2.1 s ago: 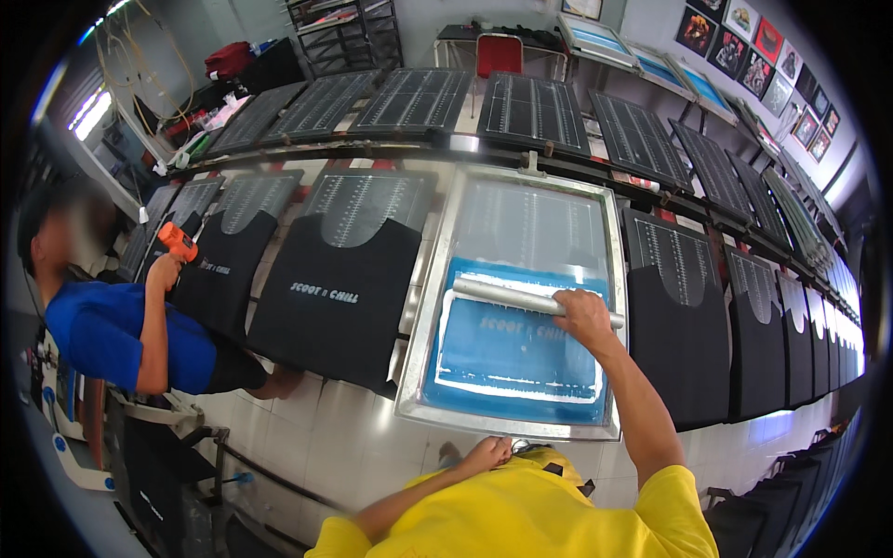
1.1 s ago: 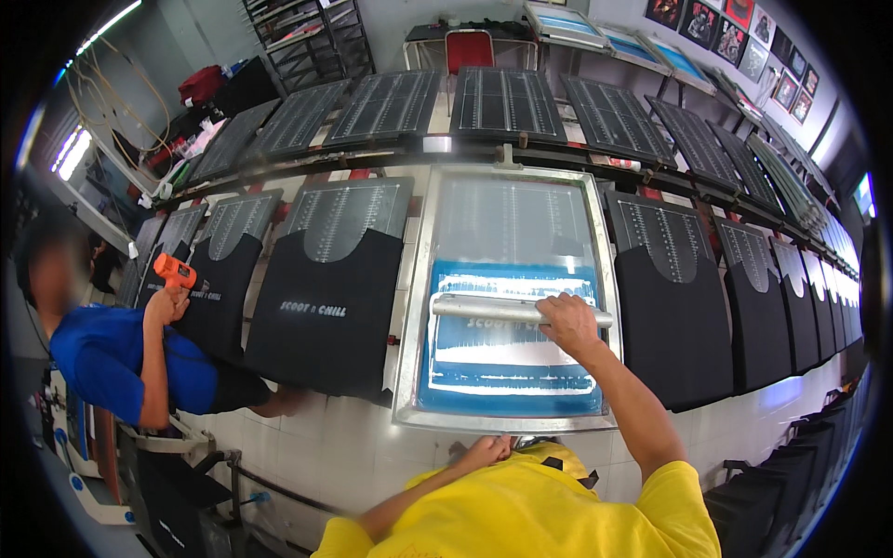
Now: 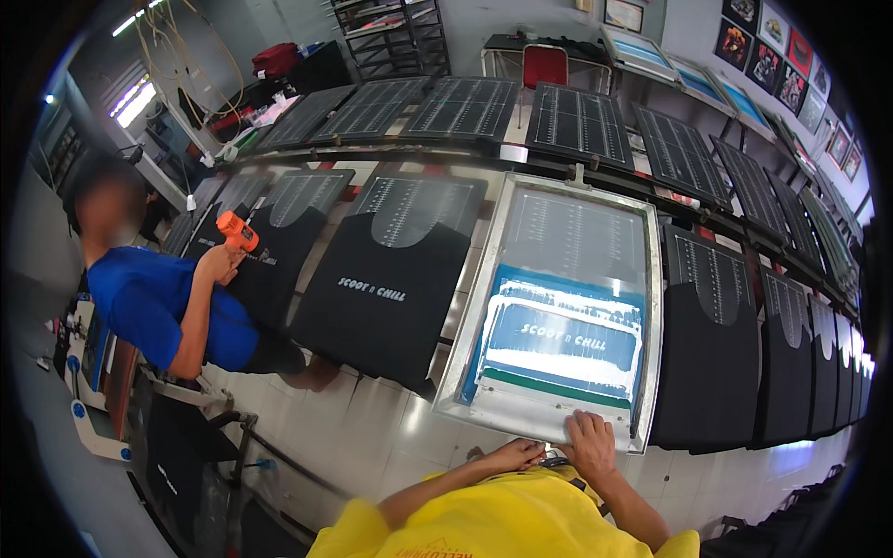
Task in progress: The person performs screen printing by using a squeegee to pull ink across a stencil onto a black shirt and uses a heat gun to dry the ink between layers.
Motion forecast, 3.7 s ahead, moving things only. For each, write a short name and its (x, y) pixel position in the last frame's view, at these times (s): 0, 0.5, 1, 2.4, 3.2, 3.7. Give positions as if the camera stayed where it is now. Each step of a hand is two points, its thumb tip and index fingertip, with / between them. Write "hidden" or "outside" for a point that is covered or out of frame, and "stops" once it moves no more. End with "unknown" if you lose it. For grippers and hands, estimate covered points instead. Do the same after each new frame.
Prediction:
aluminium squeegee with green blade: (553, 406) (550, 405) (548, 413) (546, 402) (559, 372) (561, 364)
left hand: (547, 445)/(542, 461) (540, 456)/(539, 462) (441, 372)/(442, 359) (487, 411)/(499, 389) (489, 364)/(500, 351) (486, 358)/(499, 346)
right hand: (562, 447)/(570, 420) (573, 439)/(585, 412) (652, 403)/(651, 394) (600, 434)/(598, 402) (621, 393)/(619, 383) (625, 390)/(623, 379)

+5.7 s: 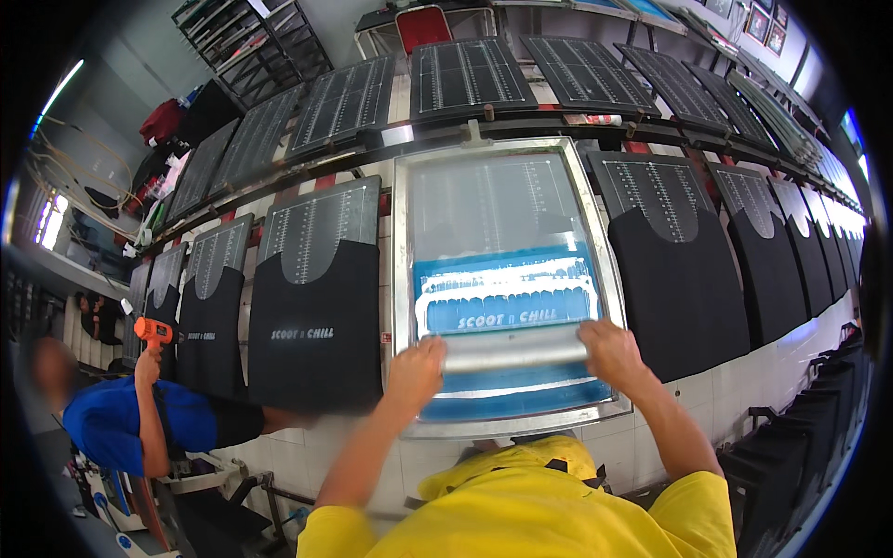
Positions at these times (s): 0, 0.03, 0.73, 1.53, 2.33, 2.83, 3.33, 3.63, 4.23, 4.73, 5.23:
aluminium squeegee with green blade: (509, 349) (511, 360) (509, 316) (518, 328) (507, 276) (519, 365) (522, 409) (521, 405) (519, 406) (517, 408) (516, 397)
left hand: (431, 364)/(440, 350) (432, 373)/(441, 359) (432, 326)/(439, 315) (515, 438)/(519, 447) (520, 433)/(517, 457) (520, 434)/(517, 454) (526, 444)/(527, 450) (468, 438)/(474, 439) (395, 395)/(395, 398) (437, 431)/(430, 408) (440, 417)/(447, 402)
right hand: (593, 350)/(586, 341) (594, 360)/(587, 351) (581, 318)/(581, 306) (550, 332)/(545, 325) (533, 286)/(532, 278) (547, 370)/(546, 366) (538, 440)/(541, 410) (612, 363)/(619, 343) (628, 350)/(625, 341) (594, 421)/(588, 385) (599, 399)/(596, 389)

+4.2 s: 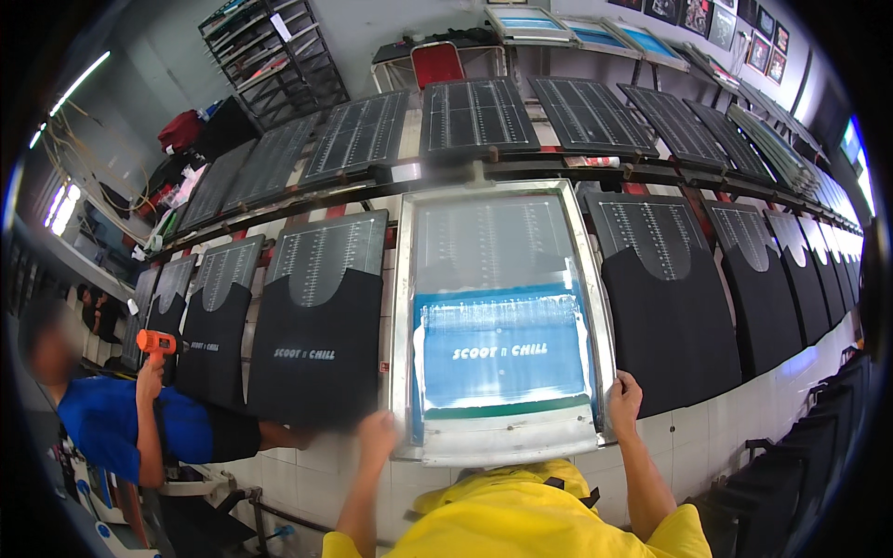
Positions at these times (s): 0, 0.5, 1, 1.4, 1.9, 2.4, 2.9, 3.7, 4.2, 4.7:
aluminium squeegee with green blade: (509, 432) (506, 433) (506, 423) (506, 404) (505, 345) (505, 373) (512, 384) (514, 428) (513, 432) (471, 446)
aluminium screen frame with blue stencil: (497, 310) (498, 310) (498, 310) (498, 310) (498, 310) (498, 310) (498, 310) (501, 309) (496, 310) (461, 309)
left hand: (390, 415)/(390, 419) (428, 450)/(422, 428) (431, 438)/(438, 424) (432, 413)/(440, 402) (426, 360)/(434, 350) (430, 383)/(439, 370) (430, 395)/(439, 381) (402, 413)/(395, 401) (393, 409)/(394, 409) (350, 413)/(354, 409)
right hand: (617, 382)/(615, 373) (581, 448)/(576, 413) (586, 426)/(583, 417) (582, 406)/(577, 395) (581, 352)/(575, 344) (582, 375)/(577, 368) (588, 388)/(583, 380) (618, 382)/(623, 369) (623, 370)/(616, 383) (604, 393)/(600, 399)

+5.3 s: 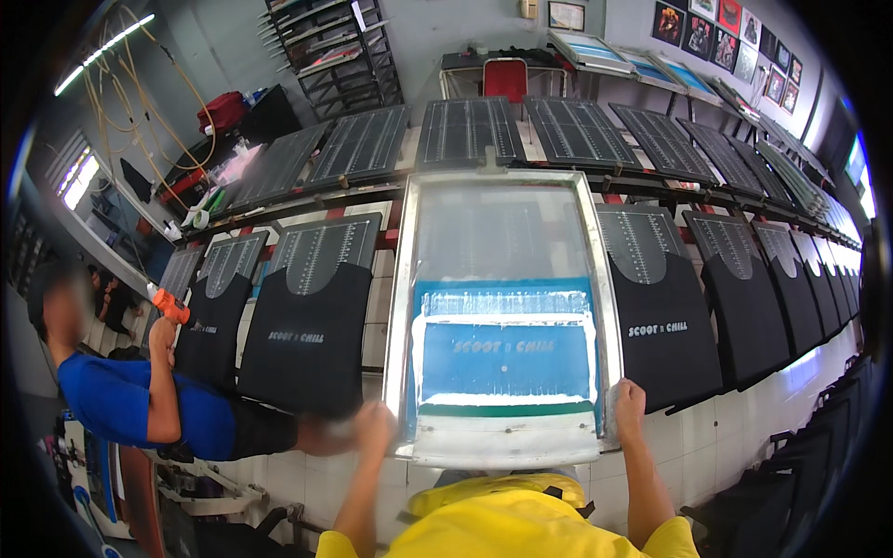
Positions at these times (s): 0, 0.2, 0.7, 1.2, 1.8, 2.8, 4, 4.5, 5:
aluminium squeegee with green blade: (507, 435) (491, 443) (479, 421) (480, 417) (473, 419) (484, 383) (481, 404) (471, 402) (478, 408)
aluminium screen frame with blue stencil: (502, 303) (488, 316) (476, 309) stops
left hand: (381, 404)/(387, 409) (371, 410)/(376, 411) (364, 393)/(367, 394) (363, 391)/(368, 400) (365, 388)/(364, 396) (484, 443)/(483, 466) (483, 448)/(479, 470) (407, 415)/(414, 398) (405, 414)/(416, 397)
right hand: (624, 382)/(619, 394) (609, 389)/(602, 399) (591, 374)/(587, 383) (591, 367)/(588, 376) (581, 364)/(578, 372) (507, 395)/(504, 380) (507, 412)/(504, 406) (527, 405)/(517, 391) (550, 409)/(543, 397)

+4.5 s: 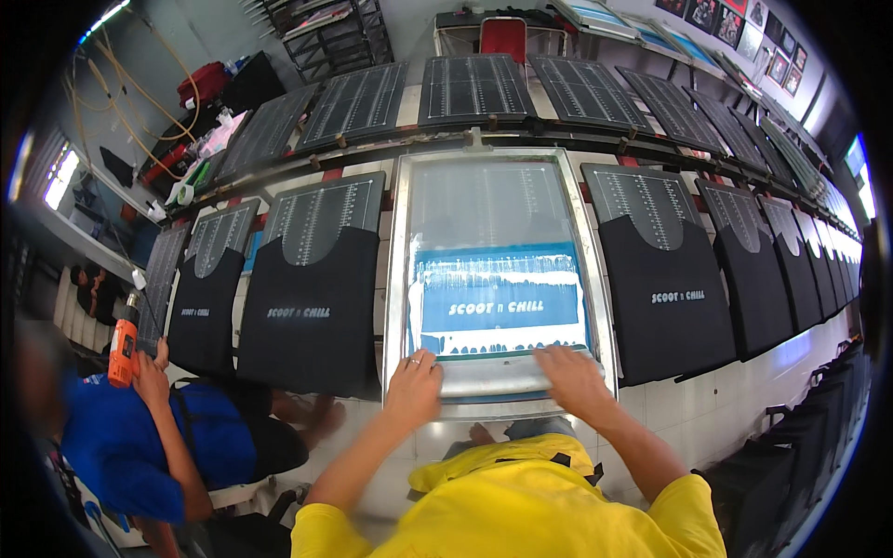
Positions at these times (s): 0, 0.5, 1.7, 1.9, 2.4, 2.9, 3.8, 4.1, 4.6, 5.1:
aluminium squeegee with green blade: (500, 375) (506, 380) (501, 347) (499, 314) (500, 354) (502, 395) (490, 396) (489, 396) (504, 408) (637, 407)
aluminium screen frame with blue stencil: (495, 271) (495, 271) (495, 271) (495, 271) (495, 271) (495, 271) (494, 270) (492, 266) (506, 269) (637, 277)
left hand: (430, 391)/(437, 372) (427, 389)/(438, 371) (423, 366)/(434, 342) (422, 331)/(435, 311) (418, 362)/(433, 343) (428, 417)/(436, 389) (370, 355)/(374, 371) (368, 354)/(374, 366) (367, 366)/(373, 371) (529, 372)/(528, 376)
right hand: (557, 376)/(548, 362) (579, 380)/(572, 368) (573, 353)/(568, 341) (569, 321)/(566, 315) (576, 357)/(573, 348) (547, 427)/(561, 386) (601, 349)/(598, 342) (602, 347)/(598, 342) (620, 349)/(610, 352) (718, 363)/(711, 362)

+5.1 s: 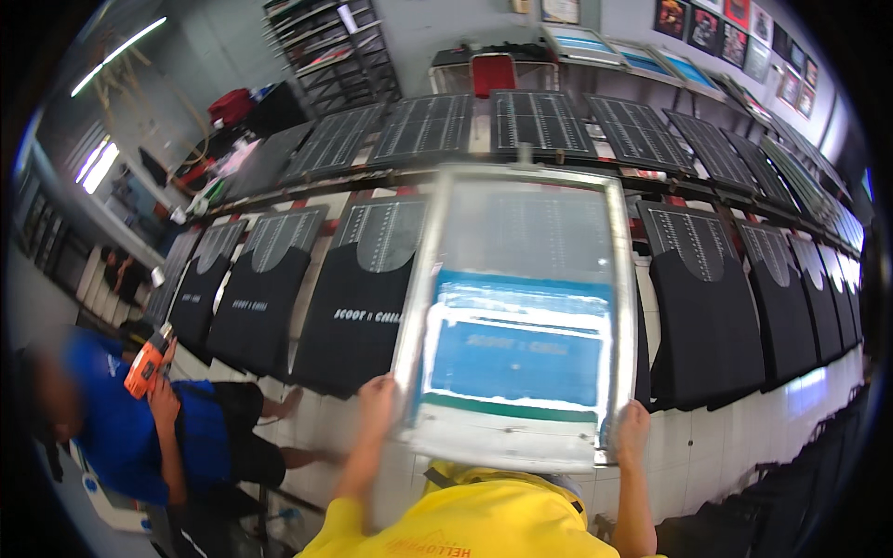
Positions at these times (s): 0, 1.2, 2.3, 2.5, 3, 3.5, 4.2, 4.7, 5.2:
aluminium squeegee with green blade: (505, 434) (679, 422) (692, 405) (690, 406) (689, 406) (691, 406) (689, 404) (708, 397) (707, 384)
aluminium screen frame with blue stencil: (520, 303) (704, 327) (677, 306) stops
left hand: (391, 376)/(396, 381) (630, 354)/(626, 353) (613, 389)/(607, 388) (609, 390)/(602, 388) (606, 385)/(600, 385) (610, 386)/(606, 391) (621, 377)/(611, 382) (694, 442)/(682, 449) (677, 417)/(680, 427)
right hand: (633, 405)/(629, 403) (751, 423)/(747, 427) (748, 366)/(742, 369) (748, 367)/(741, 368) (748, 366)/(742, 370) (747, 365)/(741, 369) (748, 359)/(745, 350) (726, 418)/(724, 394) (715, 388)/(713, 377)

